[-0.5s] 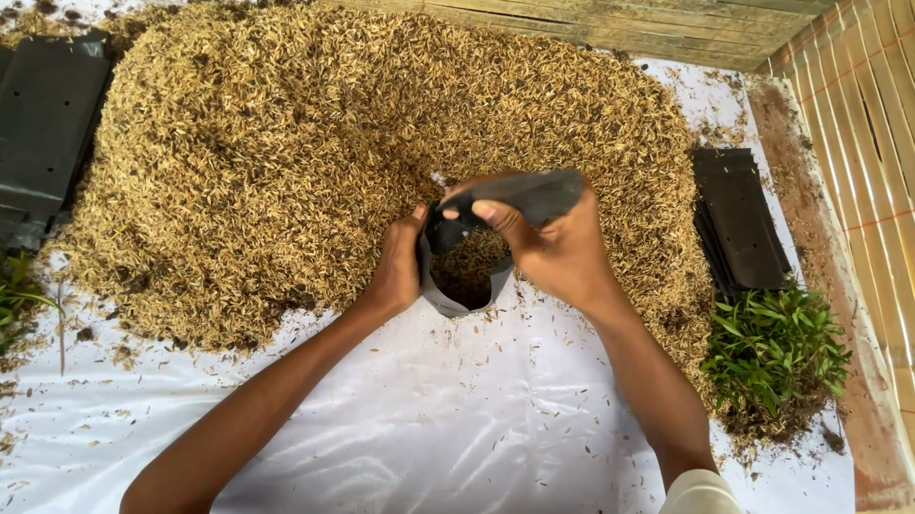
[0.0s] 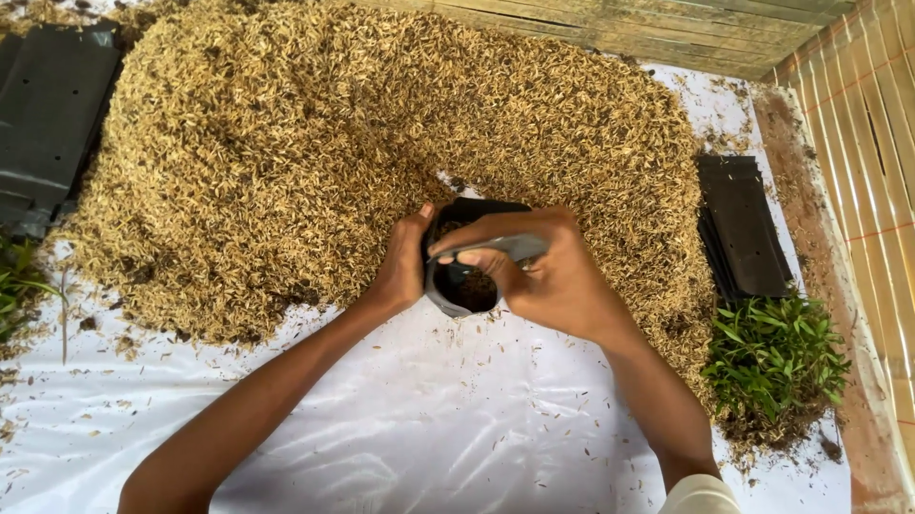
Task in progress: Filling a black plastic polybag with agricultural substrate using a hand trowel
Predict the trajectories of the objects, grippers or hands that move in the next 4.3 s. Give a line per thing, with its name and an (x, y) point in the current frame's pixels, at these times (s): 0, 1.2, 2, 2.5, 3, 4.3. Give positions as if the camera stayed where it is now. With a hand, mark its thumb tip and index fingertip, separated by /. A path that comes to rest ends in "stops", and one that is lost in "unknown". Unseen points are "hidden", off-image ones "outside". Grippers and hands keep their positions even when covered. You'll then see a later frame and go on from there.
left hand: (440, 228)/(445, 209) (429, 216)/(445, 207) (430, 214)/(460, 242) (421, 214)/(449, 235) (432, 214)/(460, 245) (440, 211)/(482, 214)
right hand: (474, 252)/(449, 246) (505, 239)/(489, 232) (512, 227)/(494, 214) (518, 201)/(509, 193) (525, 175)/(520, 163) (450, 215)/(439, 206)

